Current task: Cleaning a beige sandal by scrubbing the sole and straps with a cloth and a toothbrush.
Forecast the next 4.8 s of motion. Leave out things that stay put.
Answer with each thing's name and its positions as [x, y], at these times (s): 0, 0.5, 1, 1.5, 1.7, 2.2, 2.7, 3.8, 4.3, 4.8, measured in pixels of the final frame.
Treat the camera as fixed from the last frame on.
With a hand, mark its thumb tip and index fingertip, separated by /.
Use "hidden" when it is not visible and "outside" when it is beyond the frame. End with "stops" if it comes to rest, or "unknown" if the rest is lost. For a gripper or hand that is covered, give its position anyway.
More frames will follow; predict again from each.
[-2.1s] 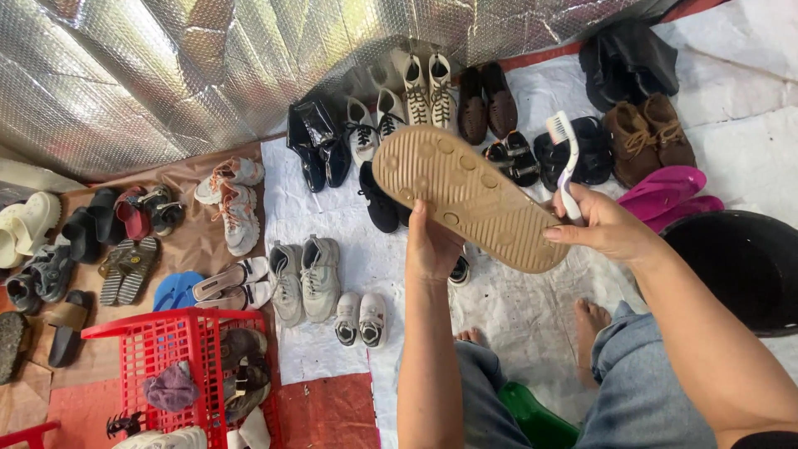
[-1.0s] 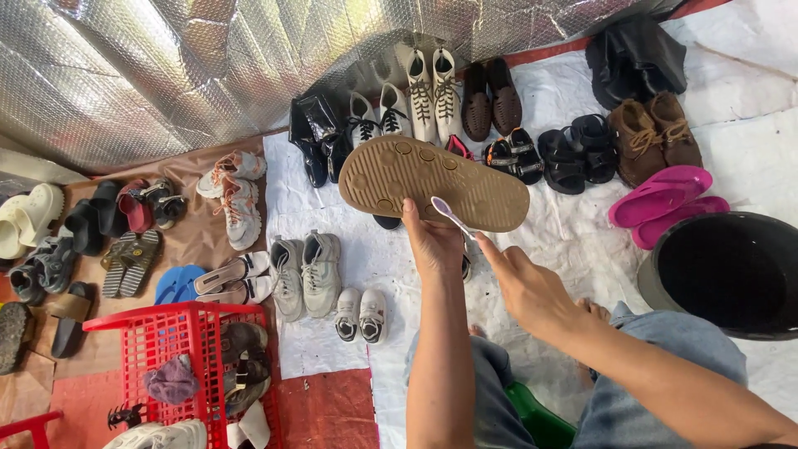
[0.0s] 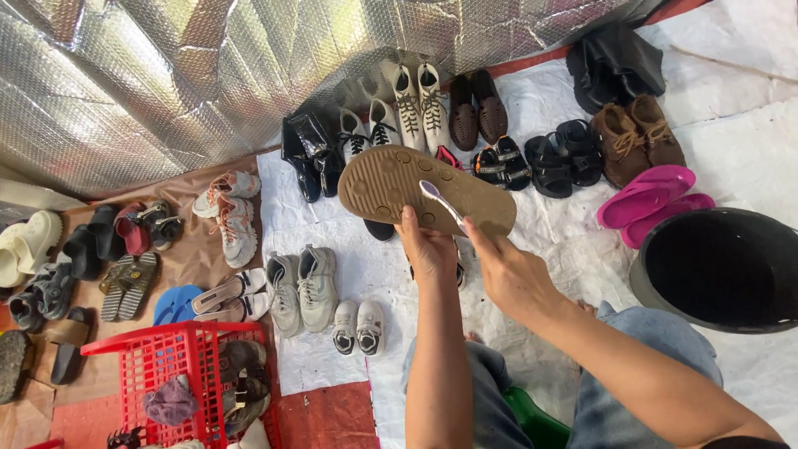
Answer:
beige slide sandal: [426, 192] [424, 194] [427, 196] [407, 201] [405, 200] [400, 200] [388, 202] [382, 194] [398, 192] [396, 196]
white and purple toothbrush: [449, 208] [452, 222] [462, 197] [472, 193] [480, 183] [457, 211] [445, 227] [460, 241] [475, 202] [473, 218]
left hand: [403, 212]/[395, 200] [389, 213]/[399, 197] [397, 216]/[414, 198] [367, 222]/[383, 202] [366, 223]/[382, 202] [361, 222]/[375, 202] [348, 227]/[358, 206] [354, 211]/[368, 198] [376, 205]/[365, 191] [371, 201]/[360, 191]
right hand: [486, 251]/[465, 218] [491, 260]/[470, 229] [489, 241]/[469, 207] [499, 246]/[479, 210] [507, 235]/[489, 198] [487, 257]/[465, 221] [486, 261]/[456, 234] [510, 248]/[484, 235] [518, 227]/[499, 209] [522, 234]/[500, 221]

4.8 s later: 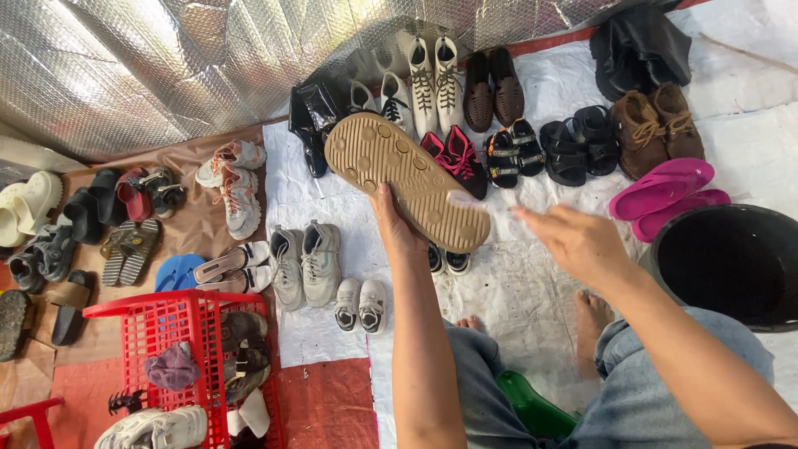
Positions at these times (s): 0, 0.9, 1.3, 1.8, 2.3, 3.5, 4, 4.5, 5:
beige slide sandal: [407, 182] [416, 182] [414, 179] [431, 172] [450, 169] [449, 173] stops
white and purple toothbrush: [486, 207] [483, 208] [477, 229] [490, 186] [462, 196] [490, 179] [479, 195] [476, 202] [779, 231]
left hand: [381, 186]/[369, 175] [392, 182]/[378, 173] [392, 183]/[369, 178] [387, 184]/[403, 164] [419, 173]/[403, 155] [416, 184]/[400, 161] [425, 186]/[402, 162] [425, 187]/[399, 165] [428, 187]/[411, 162]
right hand: [535, 226]/[514, 211] [532, 227]/[509, 211] [529, 238]/[502, 230] [529, 219]/[514, 196] [508, 224]/[483, 201] [537, 212]/[515, 189] [531, 222]/[503, 201] [526, 227]/[499, 209] [786, 251]/[792, 228]

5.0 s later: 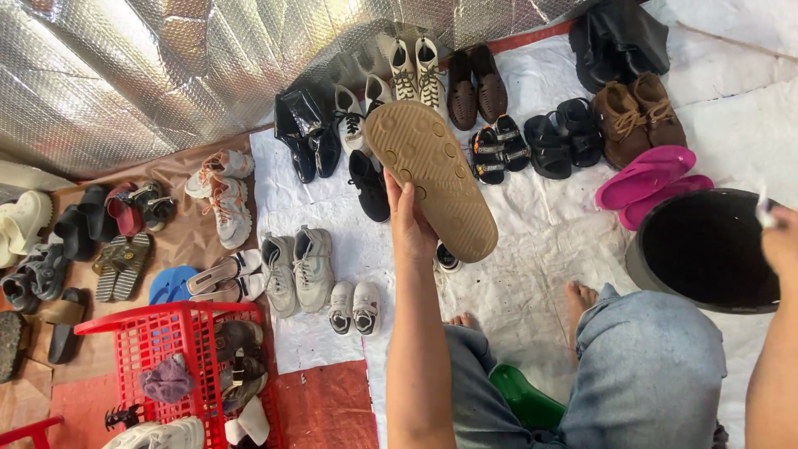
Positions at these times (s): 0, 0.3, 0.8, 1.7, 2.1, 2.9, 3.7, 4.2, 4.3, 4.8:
beige slide sandal: [431, 178] [443, 186] [450, 187] [449, 187] [444, 188] [424, 186] stops
white and purple toothbrush: [764, 210] [696, 266] [708, 188] [434, 173] [441, 163] [452, 162] [444, 188] [478, 154] [463, 173] [447, 191]
left hand: [408, 188]/[391, 164] [427, 193]/[408, 162] [431, 195]/[414, 162] [434, 196]/[407, 171] [424, 194]/[399, 170] [394, 192]/[378, 173] [397, 189]/[381, 170] stops
right hand: [773, 229]/[777, 206] [707, 280]/[721, 283] [730, 227]/[733, 200] [482, 214]/[451, 187] [488, 200]/[464, 171] [505, 197]/[473, 174] [506, 204]/[476, 187] [521, 186]/[505, 166] [510, 198]/[491, 184] [499, 211]/[479, 197]

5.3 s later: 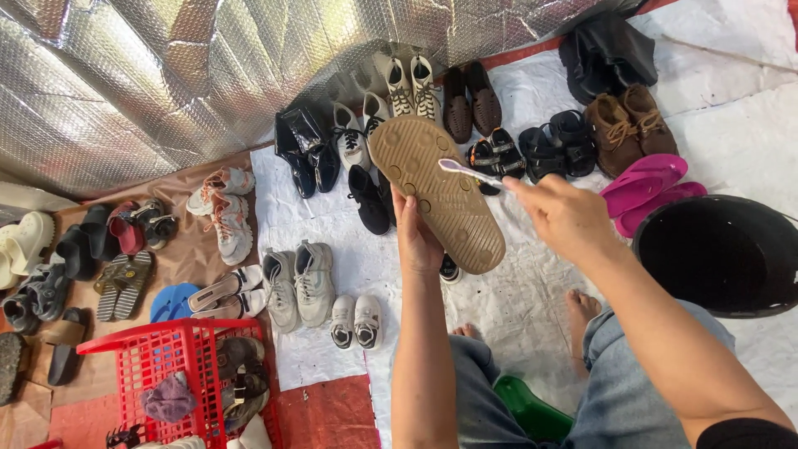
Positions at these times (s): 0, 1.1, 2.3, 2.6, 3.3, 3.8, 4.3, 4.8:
white and purple toothbrush: [476, 176] [456, 200] [456, 199] [449, 206] [464, 182] [452, 201] [459, 207] [464, 194]
left hand: [410, 197]/[391, 177] [406, 199]/[384, 182] [403, 199]/[385, 183] [398, 201]/[384, 184] [384, 206]/[400, 185] [396, 202]/[383, 183] stops
right hand: [529, 201]/[509, 184] [511, 221]/[484, 209] [507, 225]/[480, 206] [501, 229]/[475, 214] [510, 216]/[494, 199] [501, 227]/[480, 210] [500, 231]/[484, 216] [510, 223]/[492, 203]

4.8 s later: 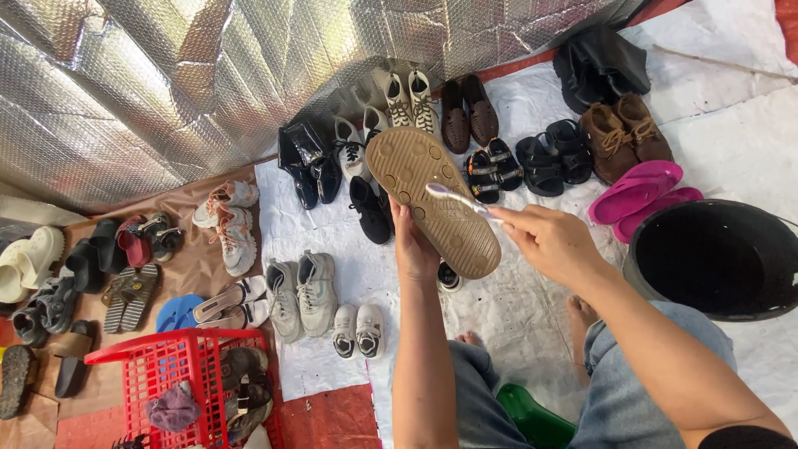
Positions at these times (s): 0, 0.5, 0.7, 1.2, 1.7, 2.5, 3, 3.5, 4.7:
beige slide sandal: [431, 201] [425, 196] [428, 197] [418, 194] [406, 196] [391, 201] [391, 202] [396, 199] [439, 200]
white and purple toothbrush: [463, 200] [471, 245] [478, 196] [496, 190] [475, 222] [481, 225] [478, 243] [479, 233] [501, 170]
left hand: [401, 207]/[387, 188] [392, 207]/[379, 188] [394, 207]/[383, 188] [392, 206]/[387, 186] [380, 210]/[365, 198] [361, 220]/[369, 206] [361, 222]/[371, 208] [363, 218]/[378, 202] [418, 208]/[396, 185]
right hand: [508, 227]/[490, 208] [524, 246]/[500, 239] [529, 213]/[510, 196] [549, 207]/[530, 190] [529, 226]/[505, 217] [534, 227]/[511, 220] [529, 238]/[508, 232] [531, 232]/[509, 226] [551, 200]/[539, 178]

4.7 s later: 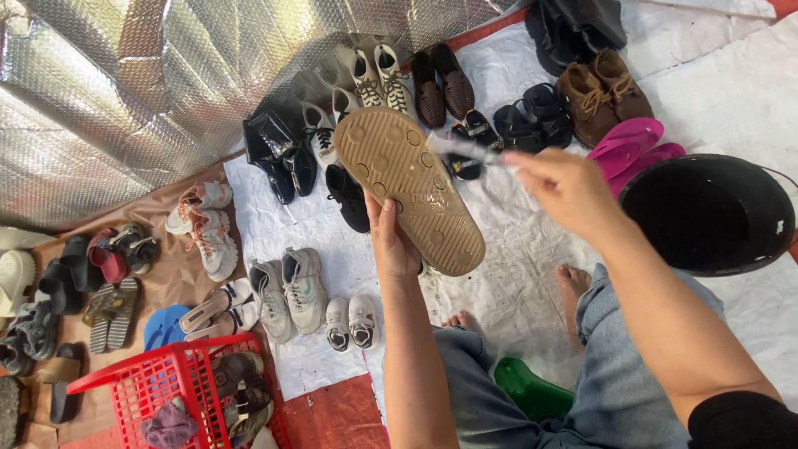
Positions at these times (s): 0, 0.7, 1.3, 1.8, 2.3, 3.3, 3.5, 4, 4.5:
beige slide sandal: [409, 188] [388, 194] [384, 211] [418, 189] [389, 189] [422, 221] [410, 218] [376, 202] [409, 210]
white and purple toothbrush: [469, 150] [566, 243] [621, 295] hidden hidden hidden hidden hidden hidden
dark patterned cloth: hidden [688, 368] [713, 399] [698, 387] [623, 333] [364, 150] [373, 155] [396, 211] [409, 155]
left hand: [387, 200]/[363, 178] [369, 212]/[364, 189] [367, 228]/[360, 202] [397, 197]/[367, 178] [366, 203]/[336, 185] [401, 222]/[369, 194] [410, 226]/[371, 196] [376, 216]/[329, 196] [411, 218]/[366, 185]
right hand: [521, 177]/[507, 155] [697, 371]/[694, 350] [671, 359]/[705, 371] [665, 297]/[657, 295] unknown

